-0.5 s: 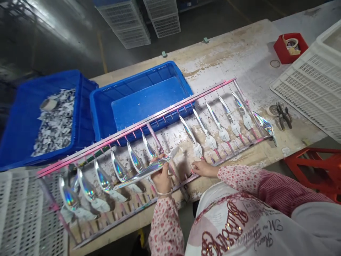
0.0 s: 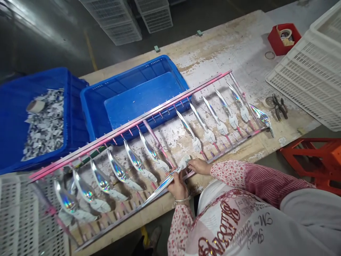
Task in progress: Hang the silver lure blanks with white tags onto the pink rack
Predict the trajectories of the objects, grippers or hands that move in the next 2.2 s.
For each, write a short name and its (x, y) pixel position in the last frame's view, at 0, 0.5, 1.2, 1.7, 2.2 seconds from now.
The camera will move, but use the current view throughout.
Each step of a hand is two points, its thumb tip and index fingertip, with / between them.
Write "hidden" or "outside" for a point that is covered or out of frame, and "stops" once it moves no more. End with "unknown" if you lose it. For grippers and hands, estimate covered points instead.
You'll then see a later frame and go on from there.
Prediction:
silver lure blank with white tag: (168, 182) (168, 177) (172, 154) (174, 140) (176, 135)
long pink hanging rack: (160, 149) (160, 149) (160, 149) (160, 149) (171, 153)
right hand: (189, 167)/(189, 167) (190, 168)/(190, 168) (166, 113)/(163, 106) (167, 113)/(164, 105) (156, 140)/(163, 145)

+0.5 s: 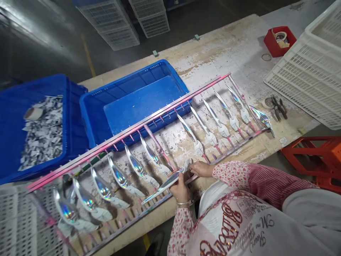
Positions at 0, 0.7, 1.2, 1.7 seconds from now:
silver lure blank with white tag: (170, 181) (174, 157) (176, 143) (178, 138)
long pink hanging rack: (161, 151) (161, 151) (161, 151) (173, 157)
right hand: (192, 171)/(192, 171) (167, 116)/(163, 110) (168, 116)/(164, 109) (157, 144)/(165, 149)

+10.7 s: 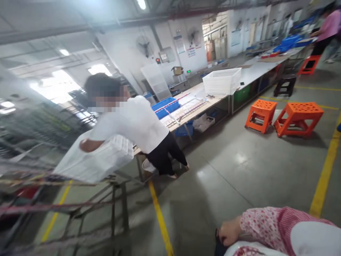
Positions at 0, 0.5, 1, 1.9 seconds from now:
empty red and purple rack: (175, 117) (175, 117) (175, 117) (166, 117)
right hand: (227, 248)/(228, 249) (231, 186)/(227, 186) (209, 133)/(208, 135) (185, 100)/(185, 101)

